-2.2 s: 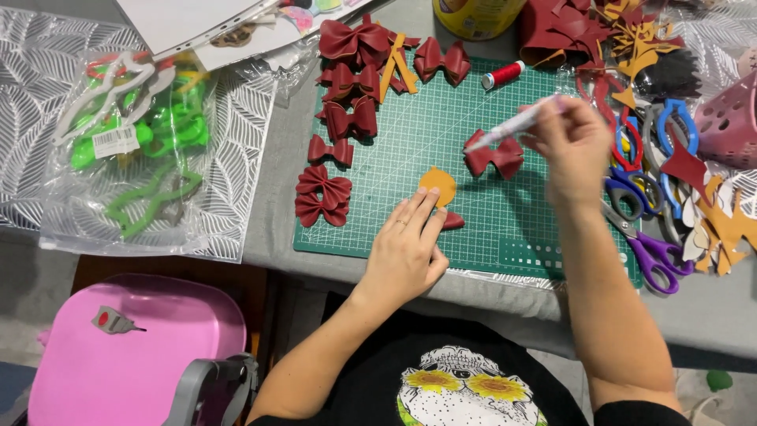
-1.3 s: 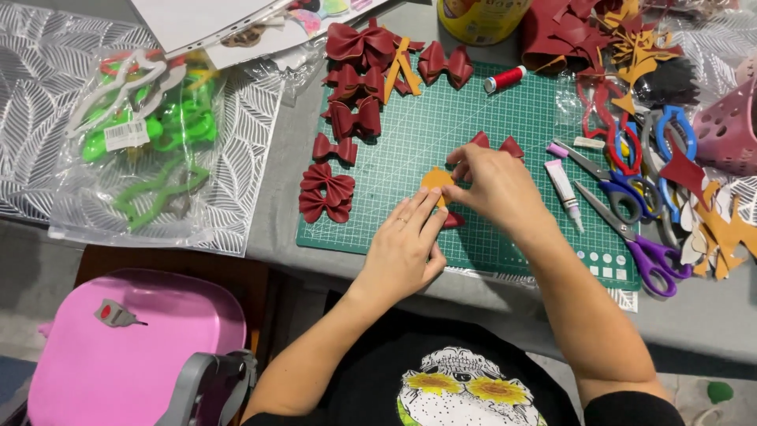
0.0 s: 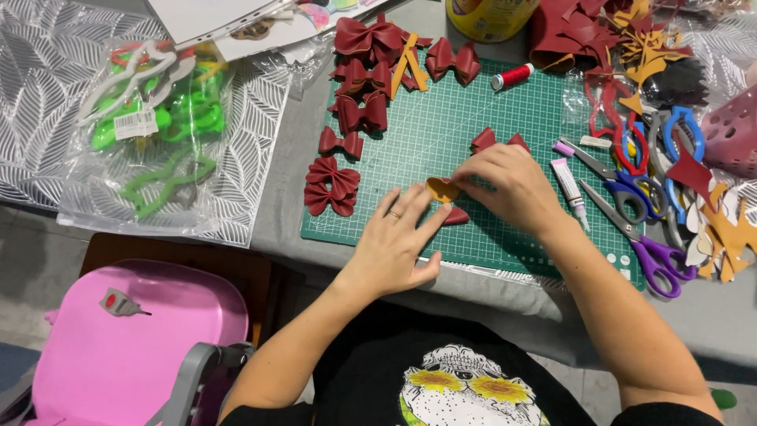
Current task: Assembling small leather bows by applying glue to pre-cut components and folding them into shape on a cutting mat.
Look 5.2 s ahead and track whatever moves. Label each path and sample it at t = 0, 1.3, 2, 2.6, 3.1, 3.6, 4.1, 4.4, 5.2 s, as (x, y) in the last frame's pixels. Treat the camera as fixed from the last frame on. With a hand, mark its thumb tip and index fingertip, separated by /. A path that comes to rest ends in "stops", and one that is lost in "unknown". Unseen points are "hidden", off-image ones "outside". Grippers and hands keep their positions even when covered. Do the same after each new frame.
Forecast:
pink and white glue tube: (569, 189) (569, 189) (569, 189) (569, 189) (569, 189) (569, 189) (573, 182) (602, 129) (568, 119)
left hand: (439, 255)/(449, 208) (435, 260)/(449, 217) (442, 264)/(450, 217) (453, 271)/(451, 207) (453, 270)/(449, 206) (448, 251)/(451, 206) (445, 245)/(450, 208) (442, 245)/(451, 207) (439, 242)/(450, 205)
right hand: (461, 186)/(454, 175) (464, 196)/(457, 193) (466, 198)/(456, 196) (465, 200)/(458, 197) (466, 202)/(457, 194) (573, 183)/(591, 171) (563, 189)/(583, 189) (595, 149)/(591, 122) (573, 119)/(588, 98)

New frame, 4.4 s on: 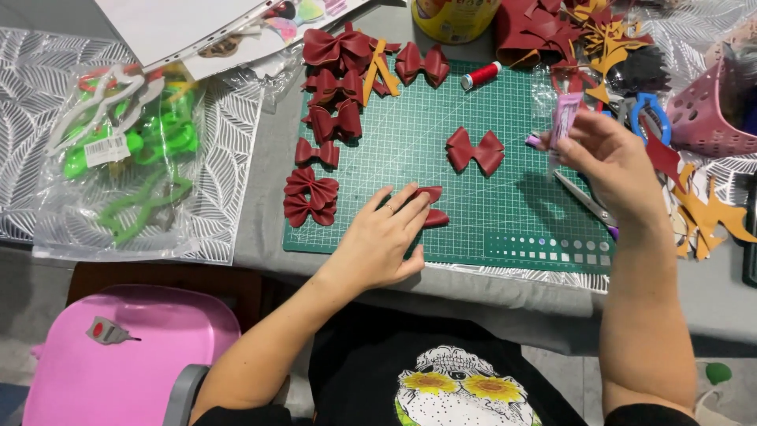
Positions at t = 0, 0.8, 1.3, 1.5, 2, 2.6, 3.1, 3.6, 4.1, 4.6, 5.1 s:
pink and white glue tube: (563, 122) (531, 115) (532, 118) (533, 118) (533, 119) (547, 117) (552, 118) (558, 112) (523, 124) (507, 127) (505, 126)
red leather bow piece with tan backing: (433, 206) (431, 206) (431, 205) (431, 205) (431, 206) (454, 213) (471, 208) (474, 201) stops
left hand: (422, 246)/(428, 208) (420, 244)/(427, 206) (417, 244)/(426, 204) (417, 244)/(426, 204) (415, 244)/(425, 204) (452, 255)/(450, 211) (475, 232)/(474, 198) (500, 210)/(484, 159) (513, 207)/(482, 161) stops
right hand: (560, 141)/(555, 115) (538, 113)/(551, 92) (542, 115)/(555, 95) (539, 117)/(552, 95) (540, 117)/(553, 97) (562, 109)/(568, 95) (563, 110)/(569, 98) (569, 105)/(577, 94) (542, 109)/(542, 110) (523, 112)/(526, 113) (519, 113)/(521, 113)

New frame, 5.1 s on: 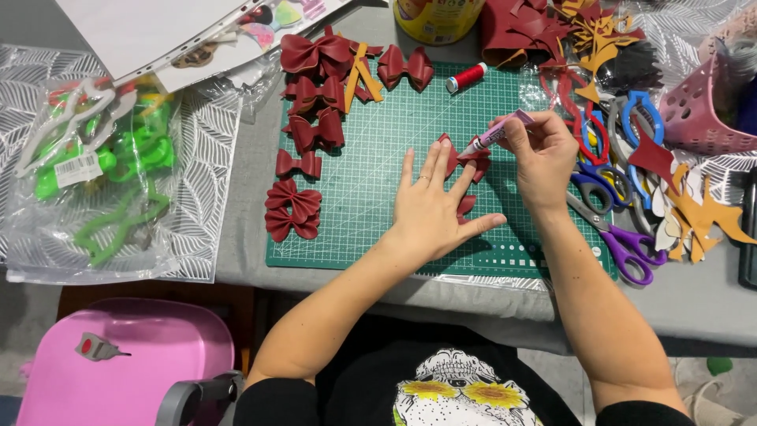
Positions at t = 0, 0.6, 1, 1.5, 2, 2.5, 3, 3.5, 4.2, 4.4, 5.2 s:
pink and white glue tube: (494, 133) (498, 135) (502, 136) (545, 193) (549, 210) stops
red leather bow piece with tan backing: (466, 207) (466, 207) (466, 207) (473, 218) (475, 192) (478, 150) (470, 151) (464, 154) stops
left hand: (505, 218)/(473, 167) (506, 219)/(471, 168) (507, 227)/(473, 169) (470, 257)/(468, 215) (461, 198)/(467, 183) (468, 140)/(463, 135) (460, 144)/(454, 147) (456, 151)/(444, 158) (455, 154)/(442, 161) (456, 152)/(442, 162) (451, 155)/(437, 157)
right hand: (509, 118)/(511, 117) (514, 120)/(518, 120) (522, 117)/(526, 118) (538, 172)/(537, 154) (530, 185)/(511, 165) (494, 149)/(503, 129) (484, 149)/(487, 127) (479, 156)/(479, 138) (478, 159)/(481, 140) stops

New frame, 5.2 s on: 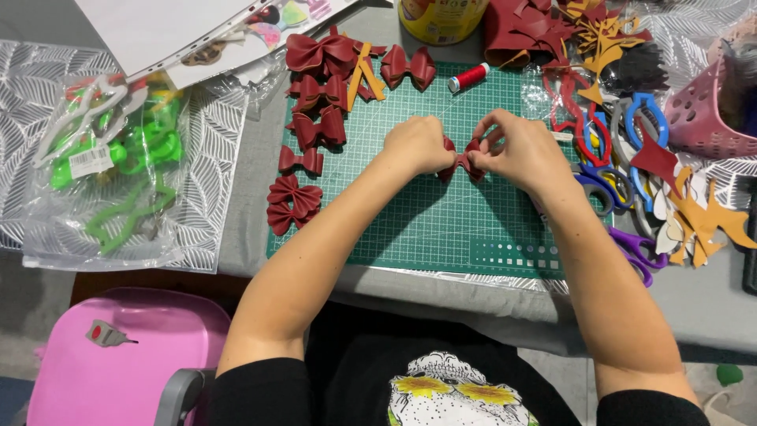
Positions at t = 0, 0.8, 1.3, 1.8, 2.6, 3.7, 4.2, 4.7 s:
pink and white glue tube: (539, 208) (539, 208) (535, 198) (576, 126) hidden (535, 140) (536, 137) (551, 125)
small purple glue cap: (525, 146) (525, 146) (525, 146) (525, 146) (523, 144) (492, 139) (480, 143) (481, 148)
red leather bow piece with tan backing: (461, 157) (465, 154) (467, 159) (468, 160) (418, 118) (407, 109) stops
red leather bow with tails: (460, 163) (463, 159) (465, 162) (466, 163) (416, 122) (407, 113) stops
left hand: (449, 153)/(436, 156) (465, 186)/(462, 156) (463, 190)/(462, 160) (465, 190)/(461, 163) (407, 125)/(412, 119) (486, 177)/(453, 99) (481, 152)/(483, 138) (481, 154)/(483, 139)
right hand: (472, 161)/(478, 138) (492, 160)/(485, 143) (532, 214)/(546, 187) (574, 138)/(572, 136) (525, 146)/(536, 135) (497, 142)/(504, 139) (522, 132)/(522, 118) (546, 130)/(552, 116)

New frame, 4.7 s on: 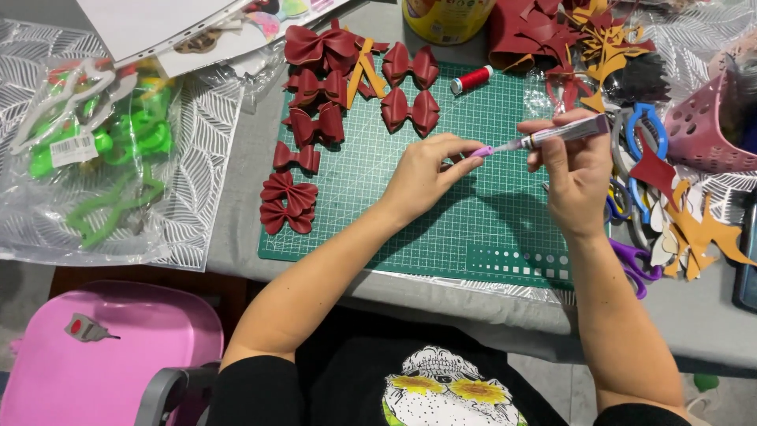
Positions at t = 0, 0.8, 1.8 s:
pink and white glue tube: (558, 134) (548, 140) (533, 144)
small purple glue cap: (483, 153) (492, 164) (487, 170)
left hand: (483, 159)/(485, 144) (490, 168)/(497, 167) (487, 180)/(484, 173)
right hand: (551, 138)/(557, 124) (508, 158)/(532, 135) (501, 164)/(509, 141)

